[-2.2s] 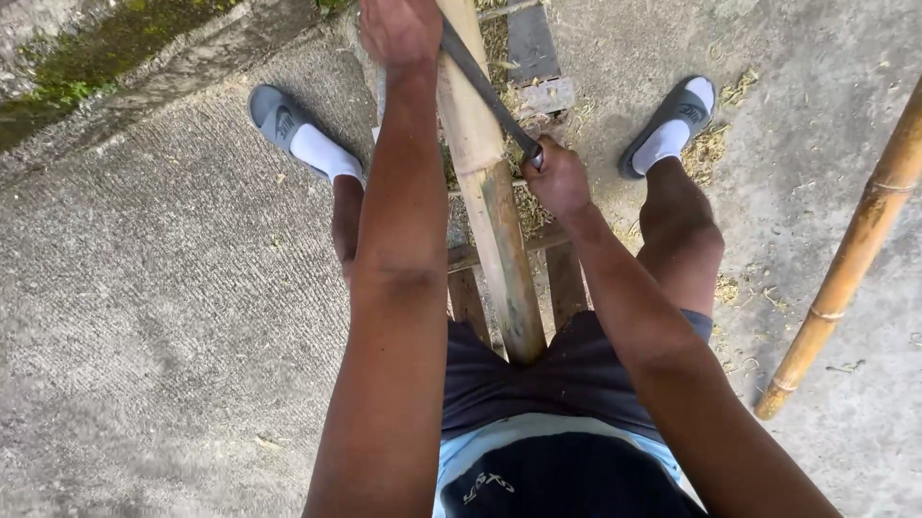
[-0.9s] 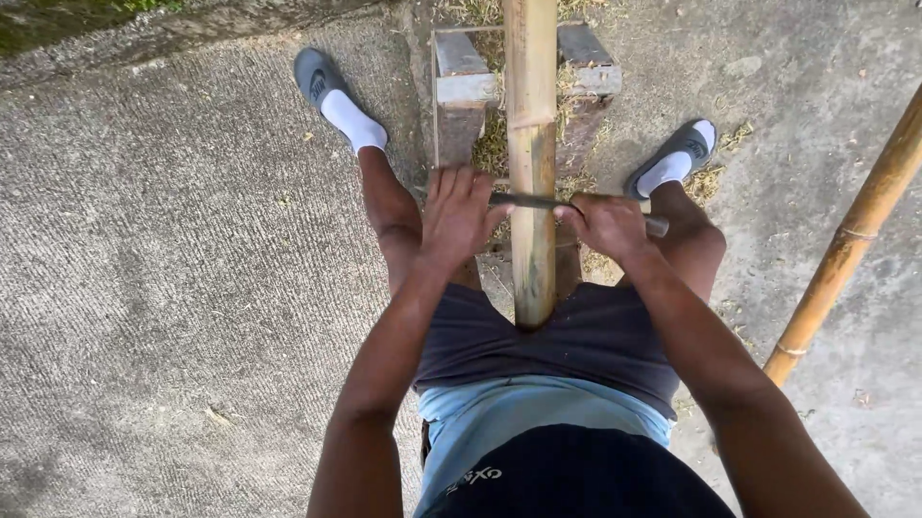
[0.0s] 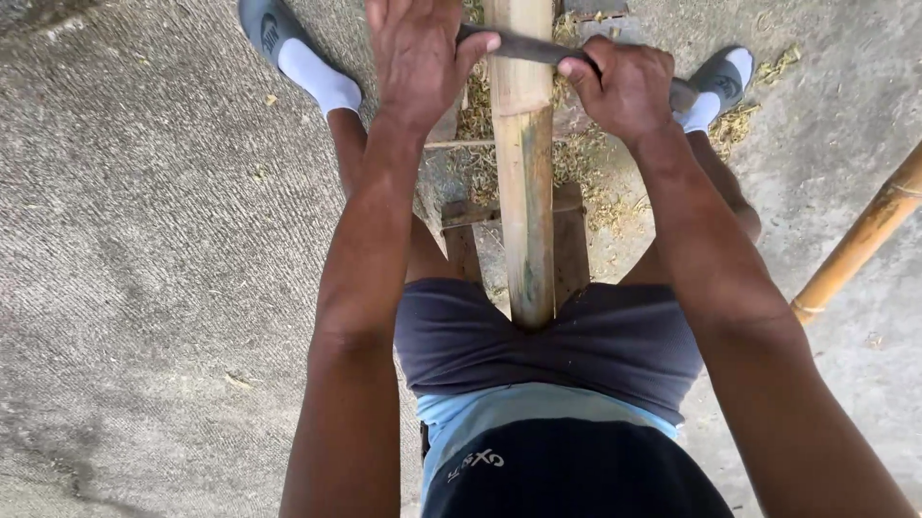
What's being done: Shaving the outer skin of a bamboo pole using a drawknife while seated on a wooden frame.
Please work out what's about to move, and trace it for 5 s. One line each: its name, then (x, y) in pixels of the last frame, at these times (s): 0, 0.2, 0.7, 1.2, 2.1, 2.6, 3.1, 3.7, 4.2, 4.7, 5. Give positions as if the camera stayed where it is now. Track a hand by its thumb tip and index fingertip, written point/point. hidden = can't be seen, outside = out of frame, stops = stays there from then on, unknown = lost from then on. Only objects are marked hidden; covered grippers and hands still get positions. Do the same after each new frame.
long dark metal drawknife blade: (550, 53) (554, 91) (550, 66) (546, 129) (549, 105) (550, 57) (552, 64) (549, 97) (546, 89) (557, 51) (544, 229)
left hand: (499, 55)/(458, 33) (506, 73)/(469, 55) (516, 70)/(480, 41) (520, 120)/(484, 97) (508, 99)/(473, 84) (515, 56)/(483, 31) (512, 65)/(473, 57) (522, 78)/(492, 56) (520, 77)/(484, 63) unknown
right hand: (562, 73)/(591, 87) (571, 92)/(588, 102) (570, 83)/(586, 98) (572, 130)/(591, 149) (571, 118)/(602, 135) (574, 77)/(598, 87) (569, 82)/(600, 96) (576, 104)/(600, 120) (574, 104)/(599, 116) (580, 88)/(599, 110) (564, 224)/(592, 230)

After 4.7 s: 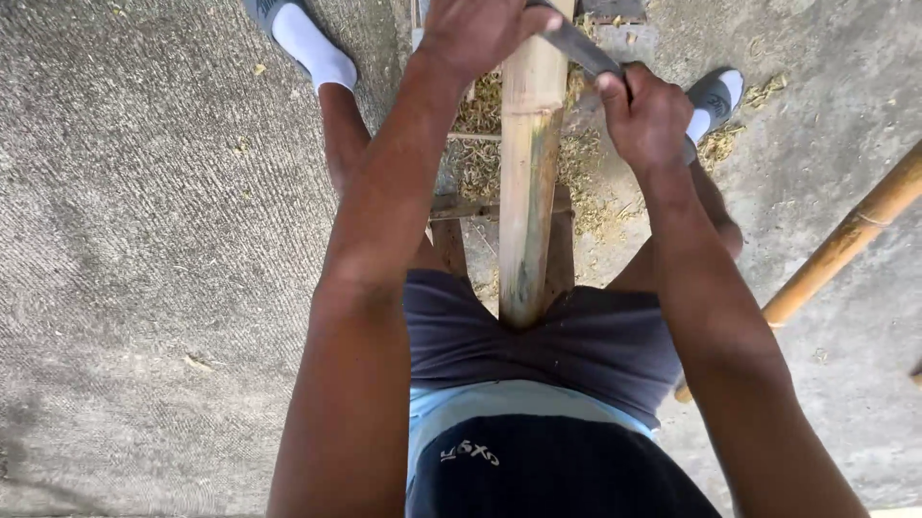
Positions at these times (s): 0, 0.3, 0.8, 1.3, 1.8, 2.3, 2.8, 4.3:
long dark metal drawknife blade: (583, 52) (554, 227) (561, 137) (552, 222) (570, 178) (570, 92) (566, 99) (597, 133)
right hand: (603, 91)/(617, 116) (573, 224)/(598, 233) (584, 149)/(612, 164) (572, 229)/(601, 234) (586, 192)/(607, 194) (576, 100)/(598, 102) (565, 110)/(596, 119) (591, 140)/(615, 144)

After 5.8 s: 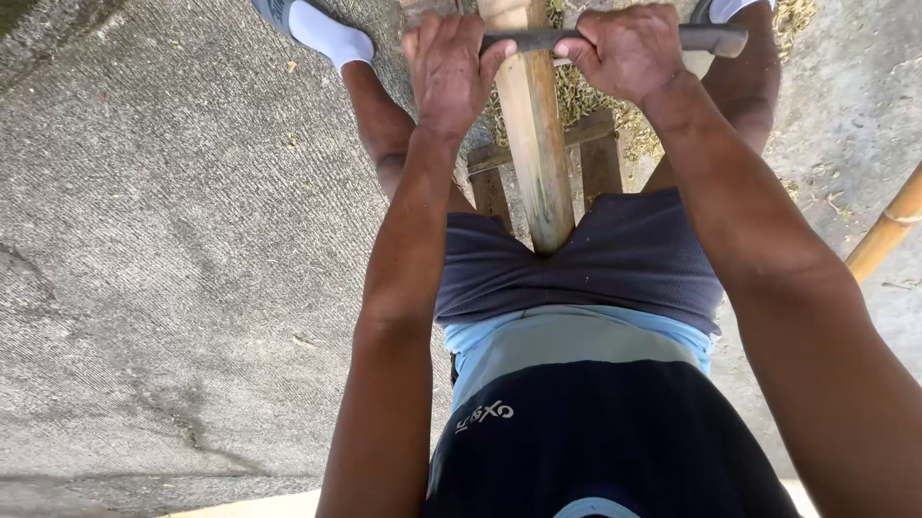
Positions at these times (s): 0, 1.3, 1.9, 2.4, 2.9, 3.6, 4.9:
long dark metal drawknife blade: (573, 39) outside (615, 206) (600, 36) (592, 59) (602, 213) (596, 248)
left hand: (516, 47)/(482, 34) outside (558, 212)/(534, 197) (535, 45)/(508, 33) (530, 70)/(498, 65) (544, 224)/(522, 207) (531, 267)/(506, 258)
right hand: (561, 50)/(596, 53) outside (598, 215)/(631, 216) (581, 39)/(620, 47) (569, 65)/(614, 69) (588, 227)/(615, 224) (573, 256)/(588, 244)

